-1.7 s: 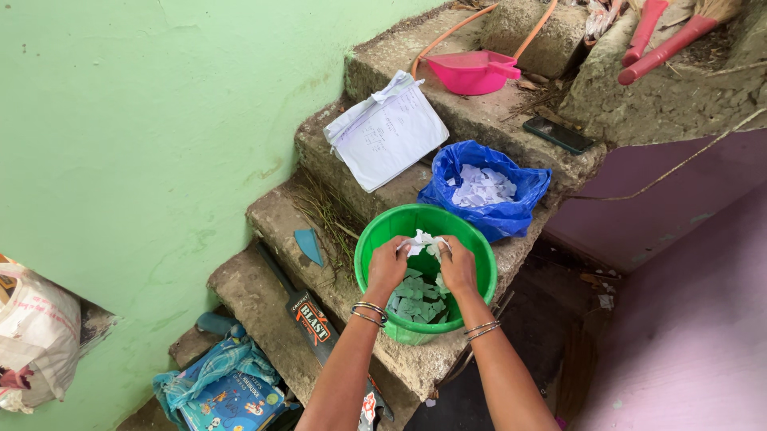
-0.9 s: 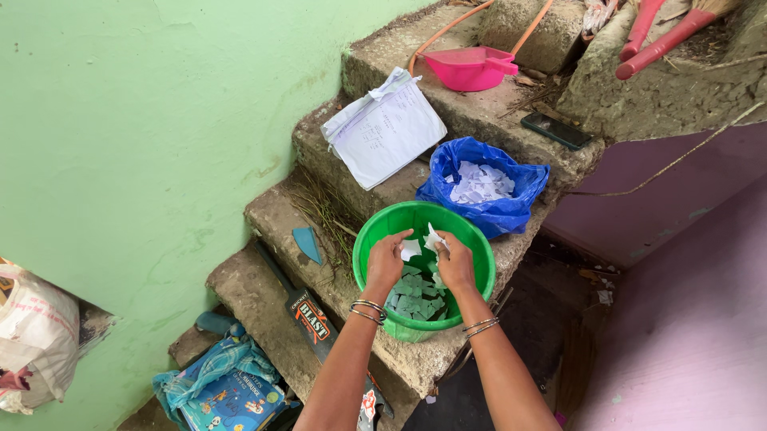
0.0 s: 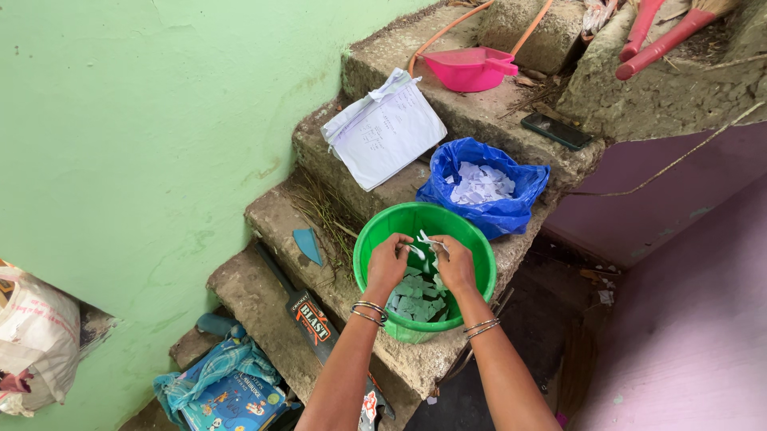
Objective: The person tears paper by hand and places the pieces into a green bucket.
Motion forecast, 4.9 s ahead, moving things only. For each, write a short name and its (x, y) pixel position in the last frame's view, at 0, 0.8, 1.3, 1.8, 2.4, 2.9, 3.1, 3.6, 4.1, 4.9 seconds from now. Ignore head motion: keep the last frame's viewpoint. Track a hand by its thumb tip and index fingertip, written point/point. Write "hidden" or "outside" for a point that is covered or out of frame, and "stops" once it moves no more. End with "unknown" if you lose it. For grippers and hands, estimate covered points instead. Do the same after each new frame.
left hand: (409, 249)/(409, 242) (412, 250)/(411, 240) (413, 248)/(410, 247) (427, 256)/(418, 244) (424, 258)/(418, 259) (421, 256)/(414, 251) (436, 271)/(425, 259) (434, 284)/(431, 283) (418, 263)/(418, 254) (412, 253)/(415, 247)

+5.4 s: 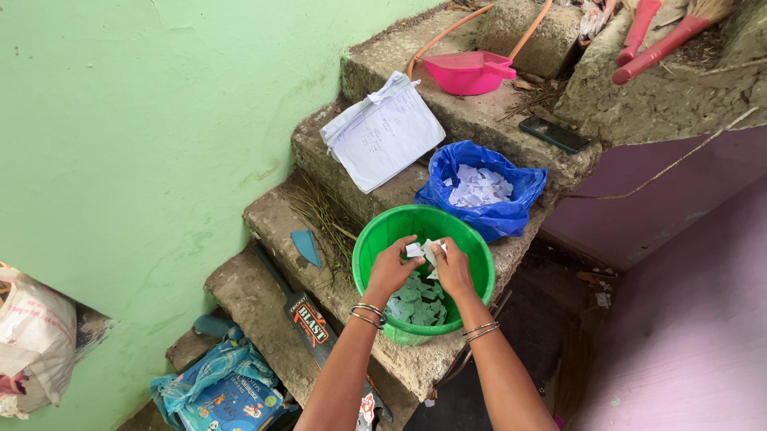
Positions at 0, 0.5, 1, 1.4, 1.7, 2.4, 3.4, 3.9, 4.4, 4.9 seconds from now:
small bunch of white paper scraps: (428, 250) (423, 254) (422, 251) (430, 254) (428, 259) (432, 257) (444, 252) hidden hidden hidden
left hand: (424, 260)/(414, 238) (419, 257)/(412, 254) (410, 247)/(406, 246) (419, 264)/(417, 245) (416, 255)/(413, 256) (412, 256)/(409, 254) (421, 258)/(422, 252) (430, 245)/(431, 244) (488, 178)/(486, 175) (481, 202)/(476, 187)
right hand: (433, 245)/(433, 246) (427, 245)/(431, 255) (435, 253)/(430, 239) (434, 258)/(428, 241) (428, 259)/(426, 252) (434, 260)/(429, 252) (443, 256)/(436, 246) (448, 252)/(441, 236) (508, 169)/(503, 163) (492, 217)/(480, 179)

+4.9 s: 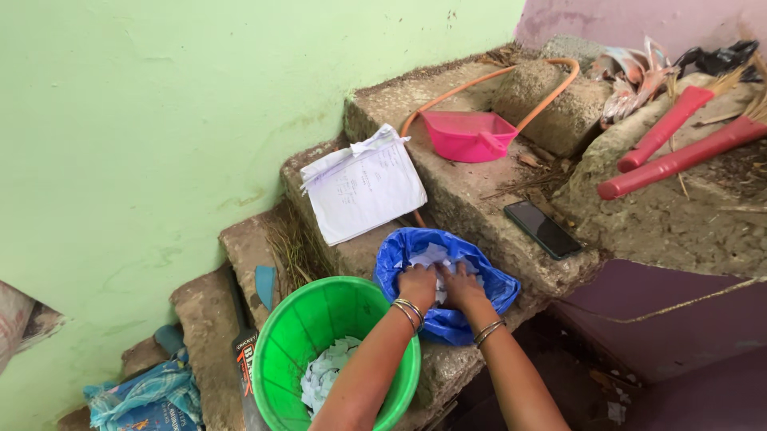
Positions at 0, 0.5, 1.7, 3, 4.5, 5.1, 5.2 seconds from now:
large handful of white paper scraps: (437, 275) (441, 280) (449, 277) (360, 285) (341, 308) stops
left hand: (429, 290)/(428, 272) (424, 276)/(427, 274) (440, 275)/(447, 266) (339, 293)/(340, 290) (324, 314)/(323, 309) (319, 312)/(324, 307) (318, 312)/(325, 306)
right hand: (436, 310)/(436, 263) (443, 303)/(447, 284) (452, 283)/(453, 267) (365, 287)/(372, 279) (345, 310)/(351, 298) stops

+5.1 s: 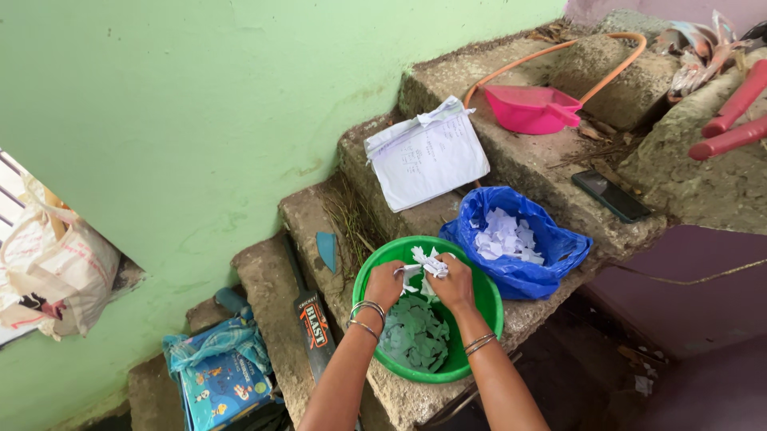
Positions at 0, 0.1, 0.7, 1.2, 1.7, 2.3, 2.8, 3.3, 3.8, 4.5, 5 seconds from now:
left hand: (401, 271)/(404, 267) (401, 271)/(406, 266) (401, 272)/(408, 266) (414, 275)/(410, 273) (411, 273)/(409, 274) (411, 276)/(410, 279) (405, 282)/(414, 279) (403, 282)/(415, 272) (405, 281)/(411, 277) (411, 282)/(413, 280) (406, 279)/(413, 270)

